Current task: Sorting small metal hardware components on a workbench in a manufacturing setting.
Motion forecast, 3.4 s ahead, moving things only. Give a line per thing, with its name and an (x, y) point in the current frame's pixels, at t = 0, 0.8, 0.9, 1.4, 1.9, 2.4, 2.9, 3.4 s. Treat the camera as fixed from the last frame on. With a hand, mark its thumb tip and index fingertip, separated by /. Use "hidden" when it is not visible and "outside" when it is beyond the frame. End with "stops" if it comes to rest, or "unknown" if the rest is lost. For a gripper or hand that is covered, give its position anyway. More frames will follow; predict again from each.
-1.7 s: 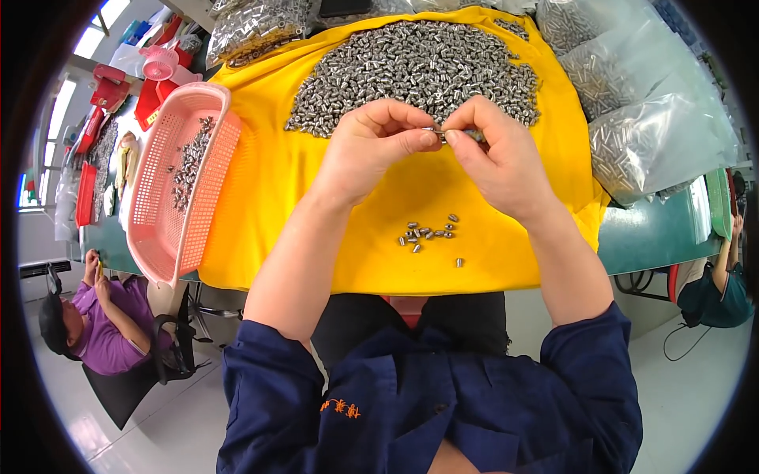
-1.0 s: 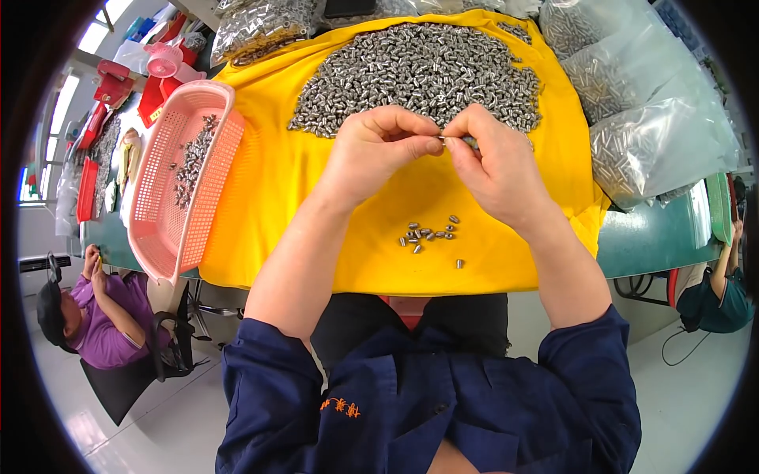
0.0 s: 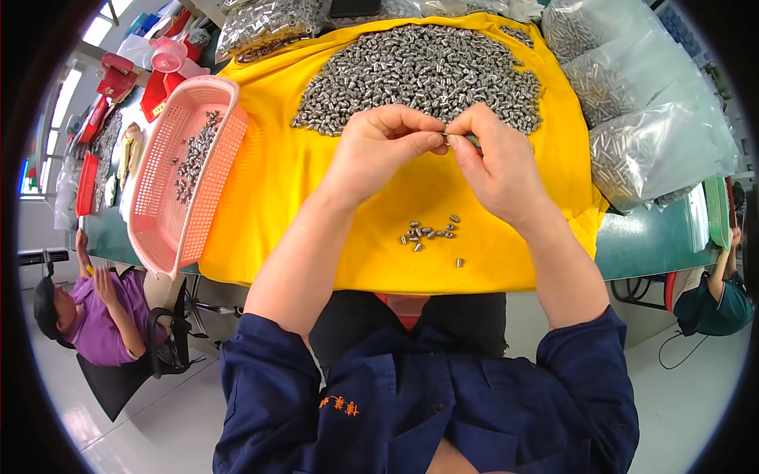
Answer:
thin metal gauge pin: (454, 135) (453, 136) (451, 137) (463, 118) (455, 130) (477, 108) (489, 94) (477, 93)
small cylindrical metal part: (441, 135) (441, 136) (439, 137) (434, 131) (439, 128) (419, 120) (460, 263) (460, 263)
left hand: (433, 137)/(437, 128) (435, 140)/(440, 126) (432, 141)/(436, 127) (427, 136)/(431, 126) (427, 127)/(437, 117) (411, 119)/(417, 115) (417, 158)/(421, 149) (426, 149)/(419, 140)
right hand: (457, 138)/(460, 134) (455, 136)/(460, 133) (453, 137)/(458, 135) (470, 124)/(473, 119) (461, 134)/(462, 128) (483, 111)/(485, 112) (491, 102)/(494, 100) (483, 102)/(484, 98)

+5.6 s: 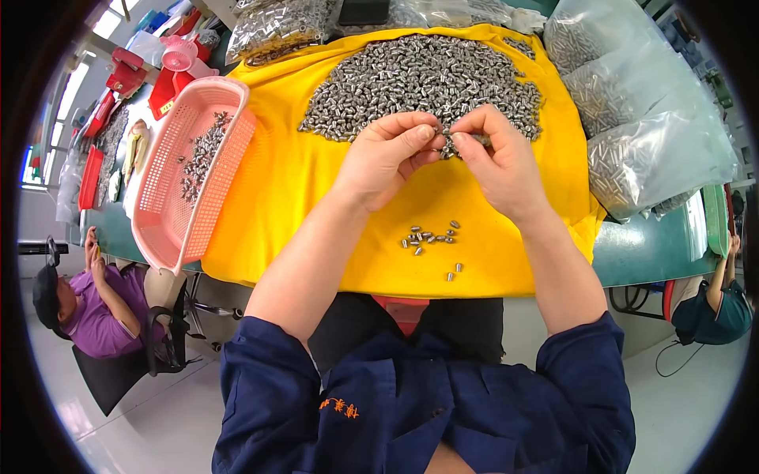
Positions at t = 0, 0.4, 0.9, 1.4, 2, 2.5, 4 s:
thin metal gauge pin: (454, 133) (456, 141) (464, 120) (479, 111) hidden hidden (467, 110)
small cylindrical metal part: (435, 129) (446, 138) (430, 142) (456, 258) stops
left hand: (423, 128)/(432, 119) (434, 136)/(441, 128) (422, 141)/(428, 139) (430, 157)/(433, 151) (463, 293)/(468, 284) (449, 257)/(456, 251) (430, 154)/(427, 148)
right hand: (459, 140)/(459, 133) (462, 144)/(463, 141) (466, 124)/(467, 120) (483, 116)/(483, 111) (486, 108)/(492, 105) (480, 108)/(488, 108) (472, 118)/(474, 109)

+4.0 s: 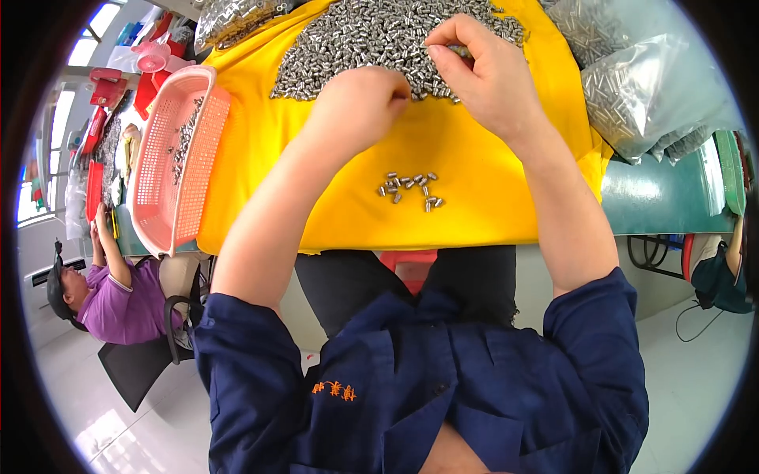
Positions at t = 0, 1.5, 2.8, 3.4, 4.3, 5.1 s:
thin metal gauge pin: (428, 46) (424, 70) (423, 75) (437, 54) hidden (428, 83)
small cylindrical metal part: hidden (402, 74) (410, 77) (433, 168) (460, 181) (460, 181)
small cylindrical metal part: hidden hidden hidden hidden (420, 62) (417, 84)
left hand: (404, 100)/(401, 95) (399, 78)/(406, 69) (406, 78)/(412, 70) (423, 164)/(430, 157) (418, 71)/(421, 59) (412, 91)/(418, 81)
right hand: (435, 53)/(437, 45) (431, 74)/(432, 70) (429, 76)/(432, 73) (444, 57)/(446, 56) (449, 57)/(449, 53) (431, 83)/(437, 80)

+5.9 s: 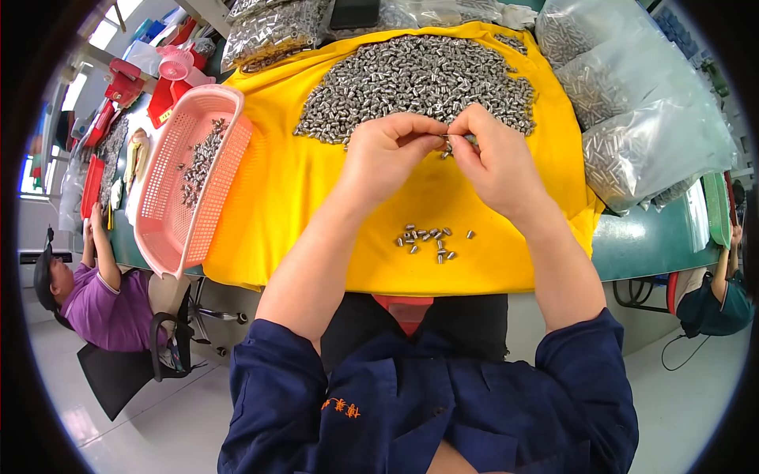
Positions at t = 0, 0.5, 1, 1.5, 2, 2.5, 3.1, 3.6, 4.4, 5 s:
thin metal gauge pin: (451, 135) (454, 127) (453, 130) (487, 103) (474, 105) (463, 128) (450, 140) (453, 128) stops
small cylindrical metal part: (442, 136) (435, 126) (441, 129) (451, 176) (459, 250) stops
left hand: (435, 138)/(442, 128) (427, 129)/(432, 120) (428, 125)/(436, 122) (441, 182)/(445, 176) (443, 157)/(438, 149) (439, 140)/(443, 132) (435, 145)/(439, 136) (427, 127)/(436, 117) (436, 133)/(443, 125) (432, 134)/(435, 124)
right hand: (456, 140)/(461, 138) (460, 131)/(461, 127) (458, 133)/(459, 129) (489, 109)/(491, 107) (479, 112)/(479, 108) (468, 131)/(470, 127) (456, 141)/(460, 139) (459, 132)/(460, 128) stops

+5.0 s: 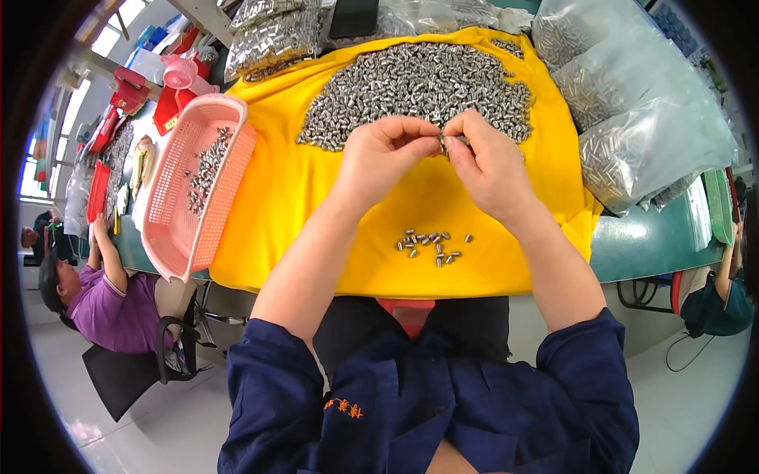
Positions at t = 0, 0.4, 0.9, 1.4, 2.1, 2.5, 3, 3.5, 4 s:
thin metal gauge pin: (447, 137) (503, 97) (490, 117) (483, 102) (455, 128) (448, 138) (447, 142) (448, 133) (448, 136)
small cylindrical metal part: (438, 139) (388, 48) (419, 6) hidden hidden hidden hidden hidden hidden
left hand: (431, 141)/(434, 131) (386, 51)/(383, 43) (415, 7)/(417, 4) (405, 139)/(408, 126) (423, 151)/(421, 143) (429, 142)/(433, 132) (431, 148)/(436, 139) (419, 136)/(424, 127) (423, 137)/(431, 129)
right hand: (453, 142)/(455, 136) (505, 103)/(504, 104) (494, 122)/(496, 117) (485, 105)/(486, 107) (459, 131)/(459, 129) (454, 140)/(456, 136) (450, 146)/(457, 142) (455, 139)/(458, 134) (454, 140)/(454, 137)

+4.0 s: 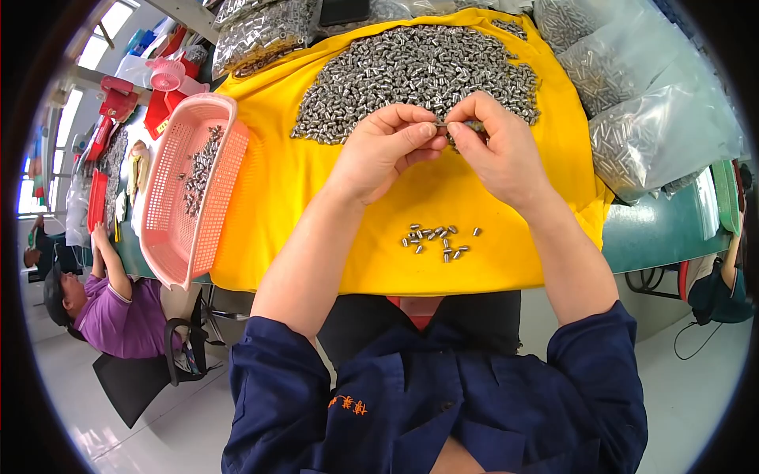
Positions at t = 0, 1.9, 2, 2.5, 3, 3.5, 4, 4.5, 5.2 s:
small cylindrical metal part: (436, 124) (466, 232) stops
left hand: (422, 125)/(430, 116) (433, 134)/(431, 122) (435, 136)/(433, 124) (436, 138)/(436, 124) (422, 124)/(428, 114) (425, 124)/(430, 114) (434, 124)/(436, 117) (425, 122)/(427, 112) (432, 130)/(436, 119)

